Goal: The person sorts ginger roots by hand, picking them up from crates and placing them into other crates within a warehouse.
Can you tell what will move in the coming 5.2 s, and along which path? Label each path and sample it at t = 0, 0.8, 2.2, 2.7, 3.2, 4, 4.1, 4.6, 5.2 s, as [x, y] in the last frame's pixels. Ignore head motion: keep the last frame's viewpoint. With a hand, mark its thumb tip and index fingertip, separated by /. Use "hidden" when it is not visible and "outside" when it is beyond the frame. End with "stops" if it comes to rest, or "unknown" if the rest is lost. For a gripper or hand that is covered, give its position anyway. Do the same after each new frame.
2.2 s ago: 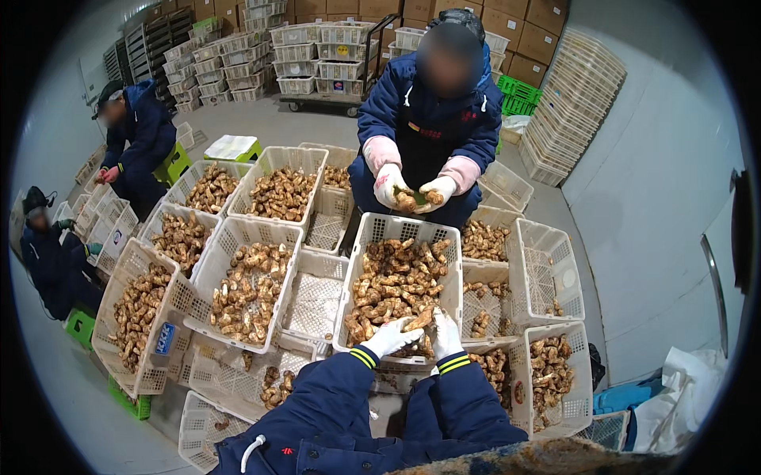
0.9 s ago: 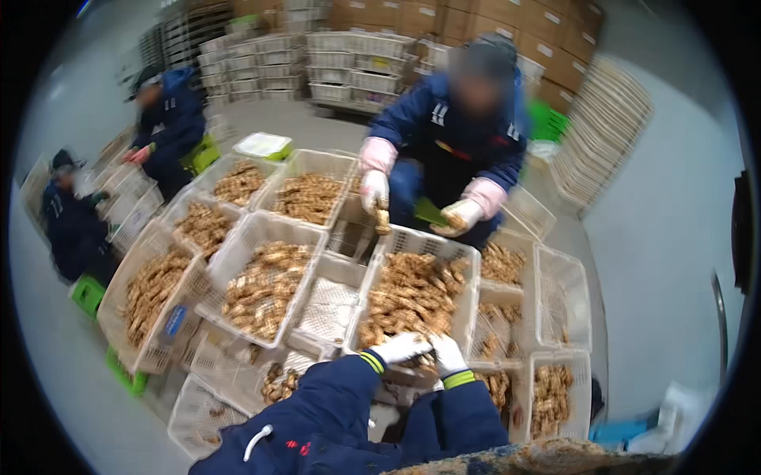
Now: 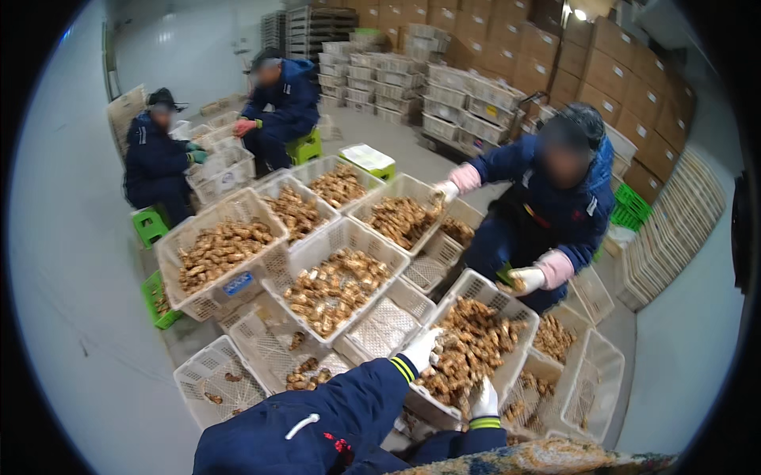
brown ginger piece with pale end: [438, 336] [386, 292] [376, 328] [396, 343] [394, 336] [396, 336] [396, 336] [399, 336] [413, 318]
left hand: [439, 328]/[445, 333] [393, 286]/[391, 285] [380, 327]/[385, 326] [399, 354]/[391, 334] [400, 342]/[394, 336] [402, 342]/[393, 335] [401, 342]/[392, 335] [406, 342]/[396, 336] [408, 320]/[410, 316]
right hand: [480, 384]/[482, 376] [417, 319]/[417, 304] [403, 336]/[405, 325] [405, 347]/[404, 334] [410, 334]/[403, 334] [411, 335]/[406, 338] [410, 335]/[406, 340] [414, 335]/[408, 338] [427, 323]/[433, 310]

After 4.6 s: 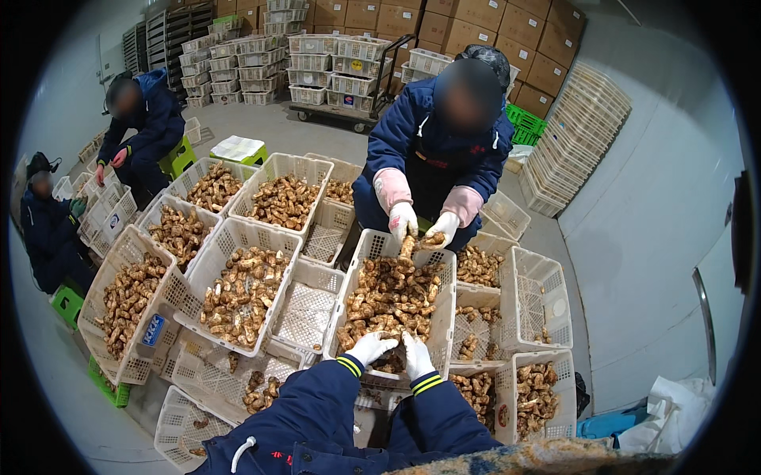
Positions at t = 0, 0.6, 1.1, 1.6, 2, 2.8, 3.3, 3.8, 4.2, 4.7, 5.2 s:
brown ginger piece with pale end: [391, 336] [404, 318] [415, 315] [418, 312] [418, 317] [380, 299] [416, 305] [418, 313] [409, 316] [418, 321] [429, 314]
left hand: [398, 342]/[388, 337] [399, 321]/[401, 316] [408, 316]/[412, 312] [406, 310]/[411, 309] [404, 312]/[404, 307] [385, 300]/[389, 300] [410, 315]/[398, 290] [418, 320]/[406, 321] [408, 322]/[399, 313] [421, 326]/[407, 312] [427, 326]/[419, 316]
right hand: [405, 335]/[400, 338] [418, 322]/[424, 310] [424, 320]/[431, 307] [429, 317]/[433, 307] [427, 319]/[430, 315] [435, 305]/[451, 299] [427, 315]/[431, 296] [424, 318]/[433, 295] [414, 324]/[409, 320] [427, 316]/[421, 317] [433, 306]/[418, 313]

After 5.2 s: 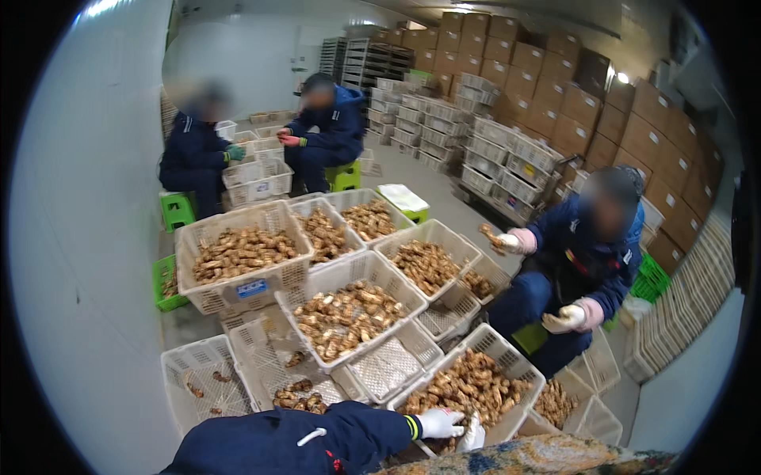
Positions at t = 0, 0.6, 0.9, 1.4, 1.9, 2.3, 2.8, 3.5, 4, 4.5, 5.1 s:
brown ginger piece with pale end: [465, 418] [456, 418] [458, 417] [454, 420] [458, 424] [456, 417] [451, 409] [450, 405] [445, 409] [460, 414] [454, 403]
left hand: [458, 427]/[455, 417] [455, 427]/[443, 425] [457, 428]/[447, 425] [455, 430]/[450, 427] [454, 431]/[446, 424] [454, 429]/[448, 423] [454, 421]/[444, 418] [450, 419]/[441, 411] [443, 425]/[439, 418] [448, 419]/[445, 411] [450, 399]/[447, 412]
right hand: [474, 412]/[456, 413] [469, 403]/[450, 402] [470, 403]/[450, 402] [477, 415]/[457, 411] [479, 417]/[462, 411] [471, 409]/[456, 410] [464, 392]/[445, 392] [462, 394]/[441, 392] [465, 404]/[442, 397] [483, 410]/[465, 398] [457, 409]/[448, 418]

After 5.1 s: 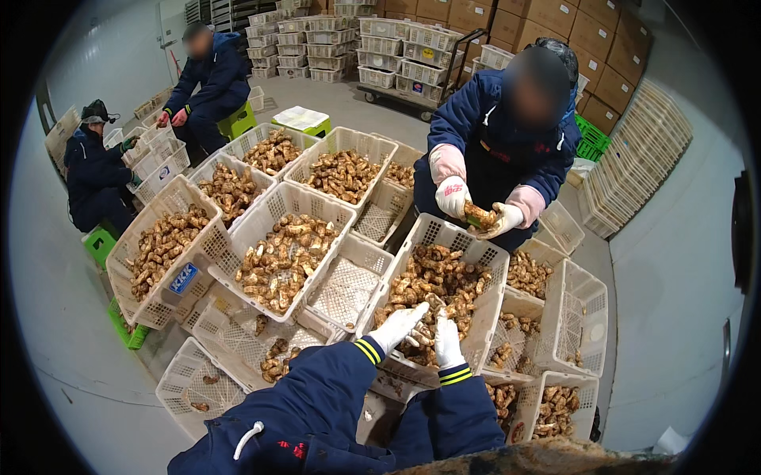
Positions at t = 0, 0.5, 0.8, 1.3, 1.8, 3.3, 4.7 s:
brown ginger piece with pale end: [433, 308] [435, 314] [433, 308] [436, 312] [427, 307] [427, 305] [417, 294]
left hand: [426, 305]/[429, 319] [428, 313]/[430, 306] [421, 304]/[422, 309] [433, 317]/[428, 316] [419, 308]/[418, 304] [420, 318]/[425, 284] [424, 302]/[424, 290]
right hand: [438, 313]/[433, 324] [447, 307]/[428, 303] [455, 305]/[435, 296] [447, 309]/[428, 304] [462, 304]/[441, 294] [454, 308]/[436, 305] [443, 323]/[455, 318]

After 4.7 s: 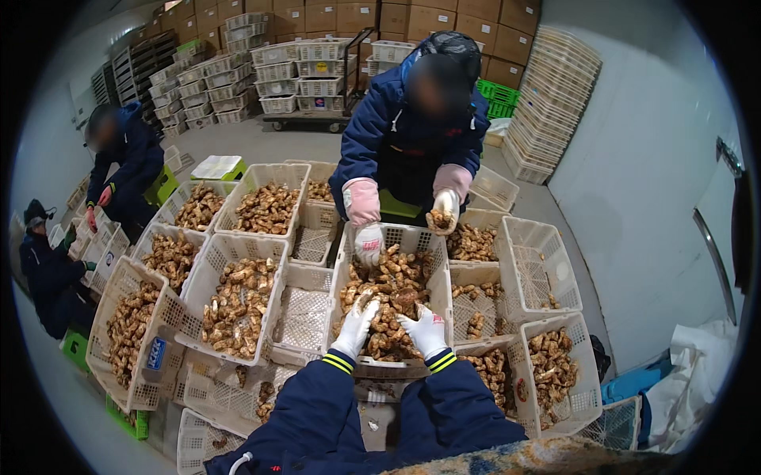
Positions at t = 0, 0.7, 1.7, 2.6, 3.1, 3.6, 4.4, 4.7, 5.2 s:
brown ginger piece with pale end: [366, 298] [363, 300] [369, 299] [367, 297] [371, 295] [386, 302] stops
small brown ginger piece: [408, 312] [388, 322] [388, 323] [391, 322] [399, 315] [399, 323] [398, 323] [399, 324] [392, 326]
left hand: [375, 303]/[372, 293] [367, 304]/[372, 294] [373, 302]/[378, 293] [369, 303]/[375, 294] [372, 302]/[380, 290] [393, 308]/[399, 295] [400, 312]/[395, 296] [401, 315]/[394, 295] [395, 312]/[385, 299]
right hand: [400, 317]/[411, 308] [382, 329]/[391, 335] [385, 334]/[382, 331] [383, 329]/[385, 337] [413, 301]/[380, 311] [399, 320]/[383, 335] [380, 322]/[377, 325] [385, 325]/[383, 328] [387, 336]/[394, 337]

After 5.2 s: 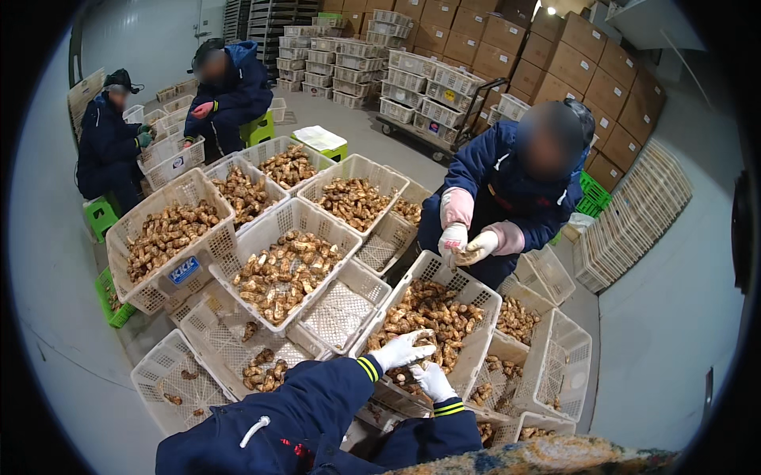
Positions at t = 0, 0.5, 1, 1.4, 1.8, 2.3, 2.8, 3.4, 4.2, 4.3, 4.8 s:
brown ginger piece with pale end: [423, 337] [425, 339] [412, 330] [412, 330] [410, 328] [402, 319] [383, 312] [422, 340] [411, 341] [415, 342] [402, 325]
small brown ginger piece: [420, 360] [428, 361] [416, 357] [419, 357] [417, 357] [514, 386] hidden hidden hidden hidden hidden
knobby brown ginger piece: hidden hidden hidden hidden hidden [454, 357] [437, 352] [431, 343] [431, 349] [435, 349] [416, 353]
left hand: [433, 349]/[428, 334] [439, 347]/[431, 336] [423, 338]/[422, 332] [423, 335]/[416, 329] [420, 331]/[419, 328] [412, 320]/[405, 318] [388, 311]/[387, 313] [433, 344]/[427, 339] [422, 351]/[407, 333] [421, 354]/[410, 335] [414, 328]/[405, 317]
right hand: [411, 367]/[415, 371] [417, 372]/[415, 370] [409, 364]/[409, 371] [408, 364]/[422, 365] [405, 364]/[423, 357] [507, 393]/[500, 392] [430, 359]/[444, 345] [437, 348]/[425, 343] [429, 354]/[437, 355] [428, 352]/[433, 352] [415, 361]/[427, 348]

